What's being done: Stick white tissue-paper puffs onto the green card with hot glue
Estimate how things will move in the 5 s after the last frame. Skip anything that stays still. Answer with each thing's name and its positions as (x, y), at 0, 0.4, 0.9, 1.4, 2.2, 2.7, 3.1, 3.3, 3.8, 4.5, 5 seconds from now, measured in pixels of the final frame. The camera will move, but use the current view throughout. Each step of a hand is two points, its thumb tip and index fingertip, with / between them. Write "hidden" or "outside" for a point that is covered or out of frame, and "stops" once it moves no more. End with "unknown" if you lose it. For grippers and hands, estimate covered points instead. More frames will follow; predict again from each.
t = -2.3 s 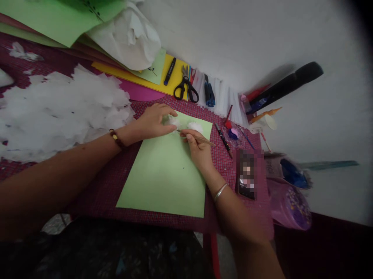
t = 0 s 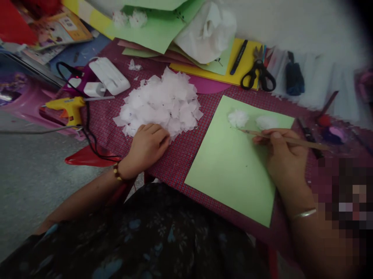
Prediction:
thin wooden stick: (282, 139) (283, 137) (273, 134) (277, 132) (275, 129) (266, 136) (258, 137) (256, 138) (279, 134) (267, 133) (293, 136)
white tissue piece: hidden (196, 112) (228, 107) (232, 110) (237, 121) (237, 121) (238, 117) (235, 117) (235, 116) (234, 116) hidden
left hand: (169, 138)/(168, 141) (199, 110)/(192, 111) (231, 106)/(231, 100) (231, 108)/(228, 109) (233, 121)/(232, 122) (233, 118)/(232, 119) (235, 116)/(233, 115) (232, 120)/(234, 116) (229, 117)/(233, 117) (229, 119)/(235, 115) (231, 117)/(236, 113)
right hand: (271, 132)/(265, 135) (275, 130)/(267, 133) (263, 127)/(257, 130) (267, 126)/(262, 129) (266, 123)/(260, 125) (256, 132)/(248, 131) (252, 135)/(243, 133) (250, 135)/(240, 134) (284, 128)/(269, 131) (264, 130)/(253, 132) (298, 132)/(283, 134)

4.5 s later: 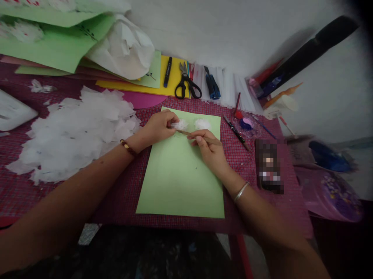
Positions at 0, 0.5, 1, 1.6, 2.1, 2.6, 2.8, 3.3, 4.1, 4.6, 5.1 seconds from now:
thin wooden stick: (199, 137) (215, 137) (208, 139) (208, 140) (214, 137) (215, 133) (216, 133) (205, 139) (203, 139) (213, 137) (212, 139)
white tissue piece: hidden hidden hidden hidden (139, 143) (179, 136) (180, 131) (179, 130) (177, 126) (181, 125) hidden
left hand: (173, 129)/(177, 125) (174, 127)/(177, 123) (82, 135)/(86, 143) (99, 172)/(107, 172) (128, 141)/(132, 142) (178, 134)/(180, 133) (177, 134)/(176, 129) (177, 131)/(176, 128) (176, 130)/(178, 126) (177, 127)/(179, 123) (90, 167)/(93, 168)
right hand: (196, 136)/(190, 138) (216, 133)/(209, 137) (207, 134)/(203, 138) (204, 136)/(201, 140) (211, 130)/(210, 137) (212, 128)/(207, 130) (214, 128)/(207, 130) (198, 138)/(193, 137) (196, 138)/(190, 137) (206, 133)/(200, 135) (203, 136)/(200, 137)

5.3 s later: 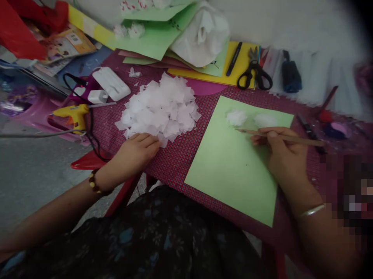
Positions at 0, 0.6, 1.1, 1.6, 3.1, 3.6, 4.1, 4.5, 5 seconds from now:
thin wooden stick: (279, 137) (272, 135) (270, 139) (275, 131) (270, 134) (271, 138) (256, 139) (254, 140) (257, 137)
white tissue piece: hidden (194, 134) (248, 136) (223, 117) (233, 118) (236, 123) (233, 117) stops
left hand: (158, 151)/(161, 147) (187, 134)/(187, 134) (255, 136)/(245, 133) (228, 117)/(222, 118) (225, 121)/(225, 123) (230, 121)/(229, 123) (232, 110)/(231, 113) (226, 119)/(234, 113) (226, 118)/(233, 114)
right hand: (267, 132)/(260, 132) (268, 131)/(257, 134) (252, 137)/(259, 140) (267, 127)/(252, 127) (260, 129)/(249, 128) (260, 135)/(249, 133) (249, 138)/(240, 134) (247, 137)/(237, 134) (250, 137)/(241, 133)

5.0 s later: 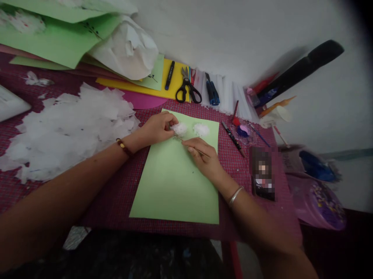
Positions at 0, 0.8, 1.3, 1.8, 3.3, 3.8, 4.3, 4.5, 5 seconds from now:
thin wooden stick: (194, 148) (197, 146) (214, 143) (210, 145) (212, 136) (209, 136) (211, 136) (203, 139) (202, 136)
white tissue piece: hidden hidden hidden hidden (165, 112) (170, 127) (169, 127) (169, 127) (171, 129)
left hand: (171, 131)/(176, 126) (173, 132)/(177, 126) (118, 102)/(129, 98) (83, 182)/(88, 182) (169, 112)/(162, 112) (169, 124)/(167, 124) (169, 125)/(166, 125) (169, 124)/(166, 125) (170, 129)/(168, 130)
right hand: (189, 148)/(181, 146) (196, 147)/(188, 145) (207, 138)/(199, 141) (203, 139)/(198, 142) (211, 131)/(199, 136) (203, 130)/(199, 136) (205, 129)/(199, 133) (198, 134)/(193, 139) (197, 132)/(192, 135)

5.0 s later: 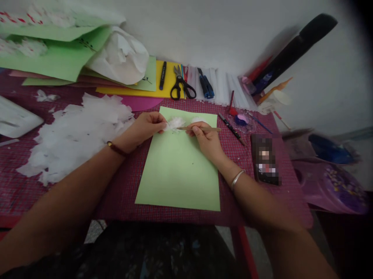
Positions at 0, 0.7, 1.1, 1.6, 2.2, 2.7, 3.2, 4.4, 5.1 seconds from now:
thin wooden stick: (198, 129) (201, 130) (204, 128) (199, 129) (204, 127) (203, 132) (202, 133) (211, 131) (208, 133)
white tissue piece: (169, 126) (170, 128) (170, 127) (170, 128) (178, 128) (178, 128) (176, 124) hidden hidden
left hand: (168, 127)/(166, 128) (168, 128)/(167, 129) (167, 128)/(167, 129) (168, 129)/(167, 129) (176, 133)/(174, 134) (176, 130)/(174, 131) (173, 127)/(173, 124) (85, 151)/(82, 154) (79, 178)/(80, 183)
right hand: (192, 125)/(189, 130) (195, 126)/(191, 131) (200, 122)/(195, 127) (193, 125)/(190, 129) (201, 121)/(195, 126) (196, 128)/(192, 132) (195, 131)/(189, 133) (203, 126)/(200, 130) (201, 127)/(199, 133)

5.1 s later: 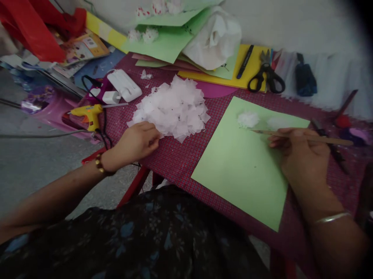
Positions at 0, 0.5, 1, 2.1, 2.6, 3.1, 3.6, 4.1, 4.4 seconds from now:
thin wooden stick: (300, 137) (280, 141) (288, 144) (280, 144) (298, 134) (284, 134) (297, 133) (283, 138) (276, 138)
white tissue piece: hidden (240, 141) (261, 139) (260, 139) (240, 123) (242, 128) (245, 125) (244, 124) (244, 119)
white tissue piece: hidden hidden (255, 144) (248, 153) stops
left hand: (158, 140)/(157, 144) (236, 141)/(234, 142) (261, 140)/(250, 136) (262, 143)/(252, 144) (239, 121)/(235, 121) (236, 129)/(233, 131) (239, 126)/(236, 127) (241, 124)/(238, 125) (243, 111)/(239, 115)
right hand: (293, 127)/(282, 134) (267, 140)/(264, 138) (271, 140)/(277, 140) (262, 139)/(266, 145) (300, 125)/(278, 126) (273, 132)/(268, 129) (292, 128)/(279, 127) (271, 135)/(263, 133) (268, 135)/(258, 132)

